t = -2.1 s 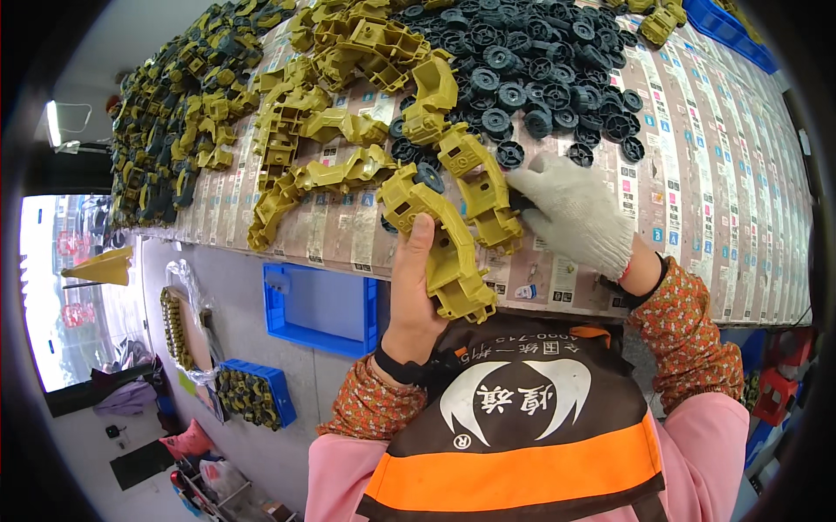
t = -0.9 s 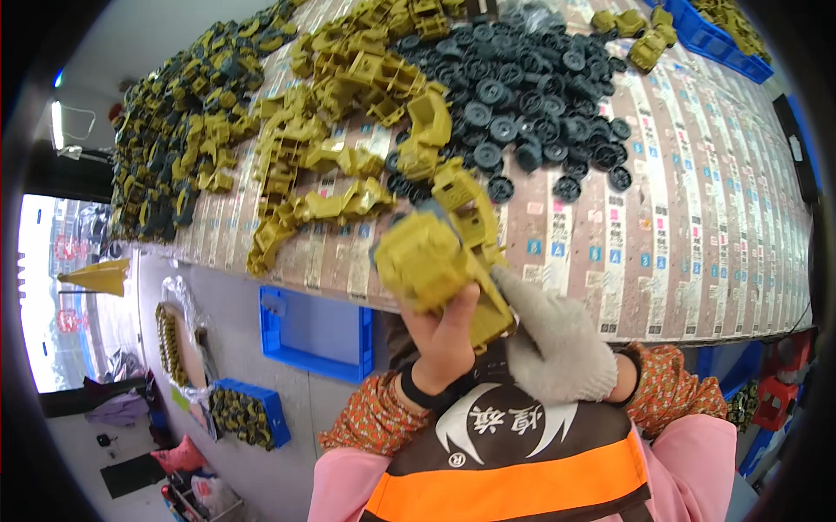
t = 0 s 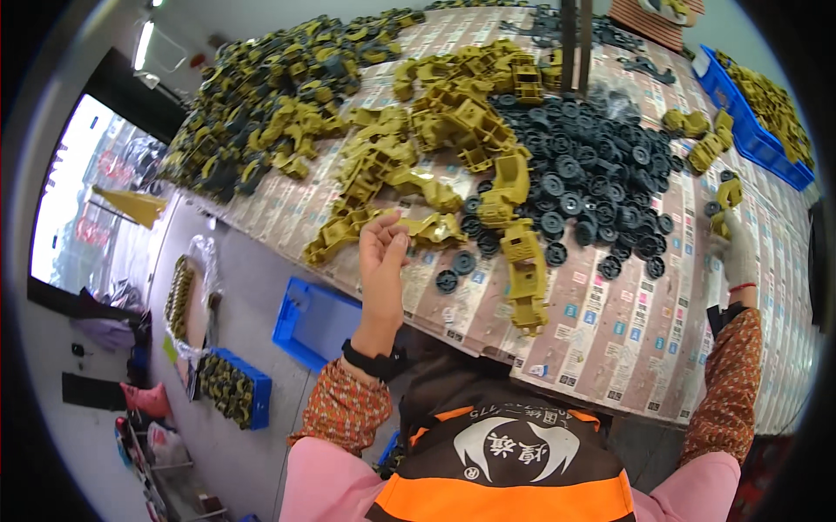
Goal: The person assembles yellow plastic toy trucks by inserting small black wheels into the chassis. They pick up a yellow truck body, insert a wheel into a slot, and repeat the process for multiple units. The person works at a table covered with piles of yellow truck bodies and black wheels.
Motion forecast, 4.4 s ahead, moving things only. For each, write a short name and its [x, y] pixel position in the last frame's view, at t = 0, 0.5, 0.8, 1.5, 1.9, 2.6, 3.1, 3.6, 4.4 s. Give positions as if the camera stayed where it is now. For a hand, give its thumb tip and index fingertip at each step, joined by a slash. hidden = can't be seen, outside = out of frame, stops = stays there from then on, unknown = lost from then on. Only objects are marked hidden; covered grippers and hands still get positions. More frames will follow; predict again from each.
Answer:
yellow toy truck body: [725, 206] [741, 176] stops
yellow toy truck body: [426, 228] [409, 229] [419, 214] [424, 288] [461, 319] [502, 331] [501, 318] [513, 317] [465, 340]
black toy wheel: [555, 254] [555, 254] [555, 254] [552, 252] [548, 256] [548, 302] [555, 304] [549, 304] [483, 384]
left hand: [401, 234]/[396, 216] [366, 234]/[363, 202] [404, 240]/[403, 209] [372, 291]/[439, 273] [440, 309]/[476, 294] [482, 305]/[518, 318] [487, 337]/[495, 285] [488, 350]/[526, 349] [428, 310]/[464, 299]
right hand: [726, 209]/[717, 216] [693, 264]/[696, 238] [651, 288]/[650, 264] [563, 264]/[569, 255] [557, 262]/[559, 247] [555, 308]/[548, 290] [560, 314]/[555, 289] [550, 313]/[545, 296] [496, 397]/[490, 375]

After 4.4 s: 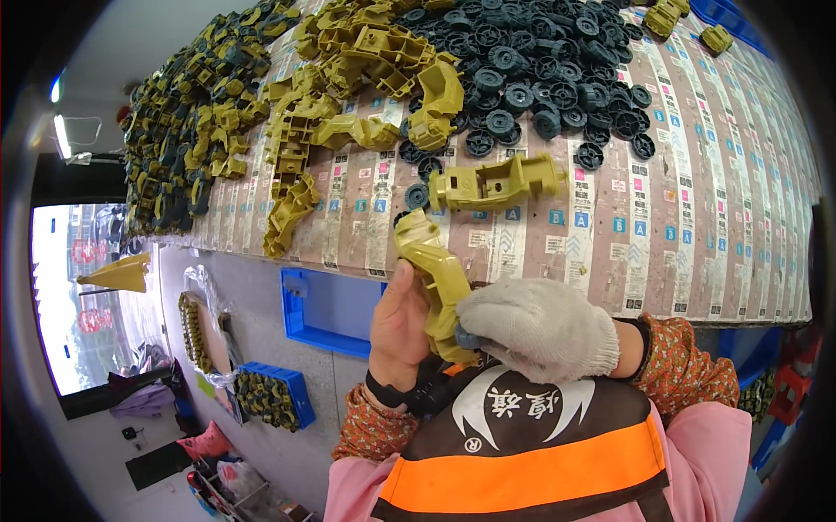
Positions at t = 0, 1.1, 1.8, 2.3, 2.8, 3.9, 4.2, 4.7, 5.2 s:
yellow toy truck body: [438, 287] [498, 291] [473, 270] [450, 253] [453, 252] [506, 291] [511, 238] [464, 259] [477, 279]
black toy wheel: [470, 334] hidden [478, 205] [433, 186] [437, 187] hidden hidden hidden hidden
black toy wheel: hidden hidden hidden [581, 208] [515, 267] hidden hidden hidden hidden
black toy wheel: [589, 157] [589, 157] [589, 157] [589, 157] [589, 157] [589, 157] [589, 157] [581, 151] [576, 200]
left hand: [393, 262]/[432, 236] [520, 295]/[483, 240] [465, 240]/[472, 222] [434, 220]/[444, 211] [448, 223]/[441, 205] [530, 289]/[506, 197] [434, 269]/[458, 198] [445, 233]/[457, 211] [483, 257]/[484, 229]
right hand: [493, 343]/[476, 322] [536, 269]/[521, 231] [601, 158]/[596, 141] [583, 217]/[578, 192] [525, 282]/[521, 253] [570, 261]/[553, 200] [567, 261]/[571, 231] [598, 152]/[591, 132] [578, 211]/[578, 189]

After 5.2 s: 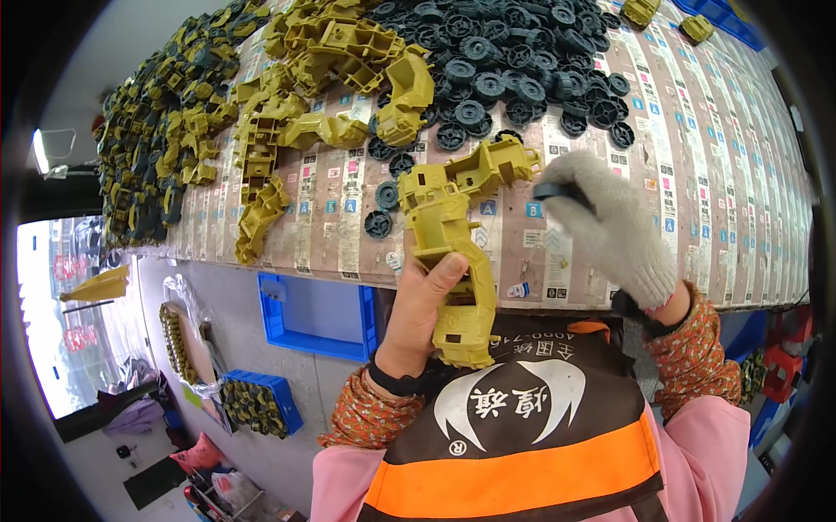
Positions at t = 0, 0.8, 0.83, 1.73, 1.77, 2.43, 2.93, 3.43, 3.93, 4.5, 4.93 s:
yellow toy truck body: [453, 278] [490, 271] [491, 271] [508, 279] [506, 282] [492, 226] [445, 224] [445, 230] [499, 242] [519, 259] [509, 261]
black toy wheel: [554, 192] [513, 229] [513, 229] hidden hidden hidden hidden hidden [484, 216] [498, 219] [510, 222]
black toy wheel: hidden hidden hidden hidden hidden hidden hidden [589, 170] [559, 211] [538, 208] [543, 208]
left hand: [458, 255]/[458, 226] [505, 272]/[453, 211] [505, 273]/[453, 211] [491, 293]/[458, 225] [489, 294]/[457, 226] [480, 230]/[443, 171] [439, 232]/[394, 183] [435, 239]/[397, 192] [469, 249]/[465, 218] [486, 262]/[466, 218] [497, 255]/[482, 220]
right hand: [556, 204]/[555, 181] [522, 243]/[511, 211] [522, 244]/[511, 212] [526, 271]/[529, 247] [529, 274]/[531, 250] [619, 146]/[623, 142] [594, 165]/[599, 147] [593, 188]/[595, 177] [562, 225]/[560, 199] [551, 222]/[542, 198] [551, 220]/[543, 194]

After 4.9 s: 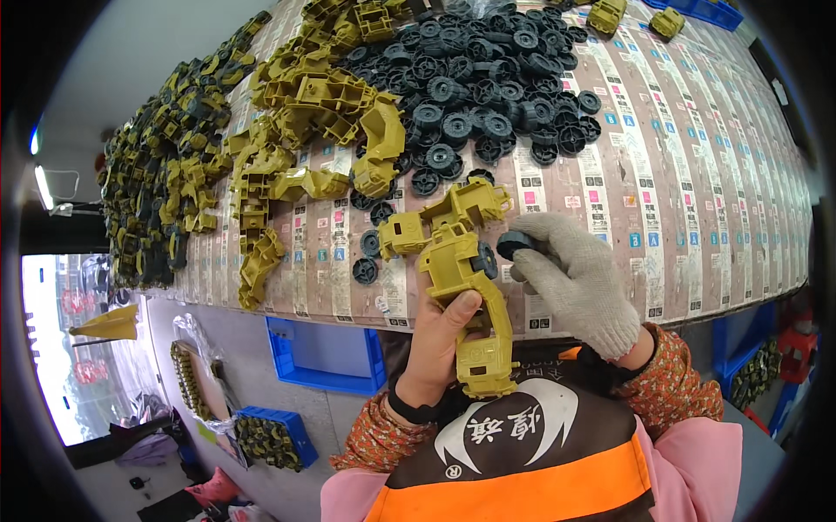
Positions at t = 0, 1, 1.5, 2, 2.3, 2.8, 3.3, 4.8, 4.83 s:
yellow toy truck body: [470, 307] [420, 277] [467, 286] [651, 88] [662, 45] stops
yellow toy truck body: [444, 218] [444, 218] [444, 218] [444, 218] [444, 218] [466, 210] [386, 284] [475, 304] [475, 305]
black toy wheel: [486, 260] [405, 224] [451, 227] [620, 63] hidden hidden hidden hidden hidden
black toy wheel: [516, 244] [488, 298] [592, 206] [655, 139] hidden hidden hidden hidden hidden
black toy wheel: [481, 179] [481, 179] [481, 179] [481, 179] [481, 179] [481, 179] [479, 182] [498, 258] [498, 259]
left hand: [474, 294]/[461, 259] [419, 262]/[358, 233] [509, 300]/[396, 252] [409, 250]/[382, 213] [350, 262]/[337, 236] [472, 242]/[449, 178] [369, 275]/[384, 241] [490, 301]/[462, 263] [491, 301]/[464, 262]
right hand: [525, 255]/[516, 230] [509, 314]/[496, 283] [511, 346]/[505, 295] [658, 125]/[657, 125] [674, 70]/[685, 67] [580, 142]/[573, 132] [492, 180]/[482, 161] [508, 271]/[504, 250] [509, 271]/[504, 250]

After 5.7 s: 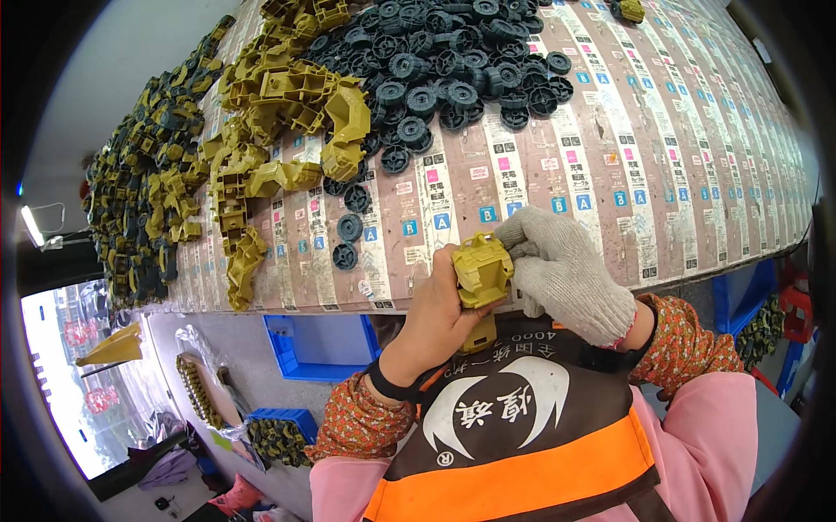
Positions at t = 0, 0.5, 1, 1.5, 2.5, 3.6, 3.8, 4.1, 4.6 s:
yellow toy truck body: [481, 284] [443, 272] [411, 271] [403, 263] [469, 292] [438, 261] [457, 263] [462, 262] [472, 257]
black toy wheel: [461, 224] [455, 221] [400, 214] [391, 210] hidden hidden hidden hidden hidden
black toy wheel: [515, 116] [515, 150] [513, 186] [475, 274] hidden hidden hidden hidden [444, 231]
black toy wheel: hidden hidden [551, 112] [551, 112] [551, 112] [515, 164] [480, 191] [478, 203] [451, 198]
left hand: [492, 298]/[466, 250] [443, 252]/[423, 217] [403, 240]/[403, 227] [414, 238]/[374, 219] [482, 289]/[459, 205] [436, 241]/[443, 221] [469, 249]/[452, 221] [483, 255]/[434, 210] [495, 267]/[447, 203]
right hand: [516, 264]/[501, 251] [531, 125]/[516, 112] [525, 193]/[521, 174] [492, 287]/[477, 258] [511, 276]/[483, 214] [519, 169]/[515, 155] [491, 202]/[482, 183] [492, 214]/[483, 192] [516, 227]/[498, 211]

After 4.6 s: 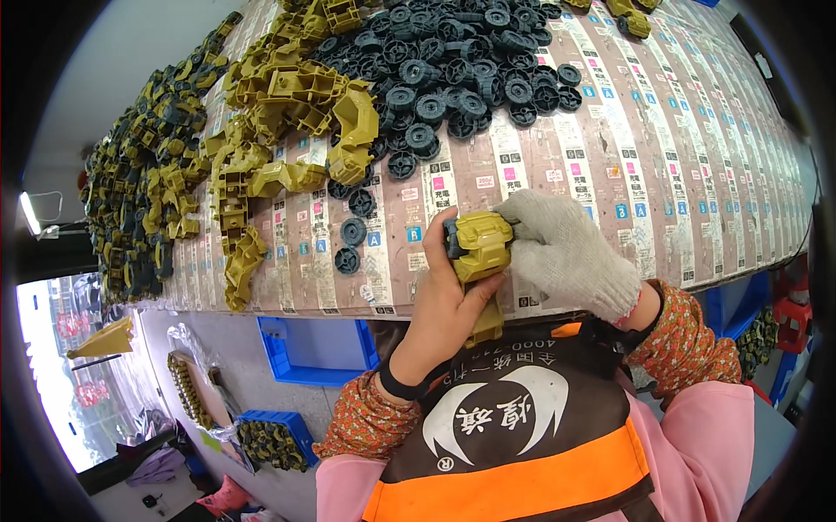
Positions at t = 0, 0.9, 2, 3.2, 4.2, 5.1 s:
yellow toy truck body: [479, 265] [429, 257] [441, 243] [624, 12] stops
yellow toy truck body: [353, 134] [353, 134] [353, 134] [351, 130] [475, 214] [444, 279]
black toy wheel: [460, 206] [416, 197] hidden hidden hidden hidden
black toy wheel: [522, 114] [496, 204] hidden hidden hidden hidden
black toy wheel: hidden hidden hidden hidden [476, 112] [464, 225]
left hand: [498, 276]/[453, 210] [423, 237]/[425, 220] [470, 253]/[399, 211] [369, 159]/[338, 139] [480, 235]/[453, 178] [445, 261]/[435, 232]
right hand: [522, 237]/[504, 221] [505, 208]/[495, 193] [492, 311]/[492, 257] [553, 114]/[544, 93] [487, 120]/[488, 107] [478, 237]/[470, 223]

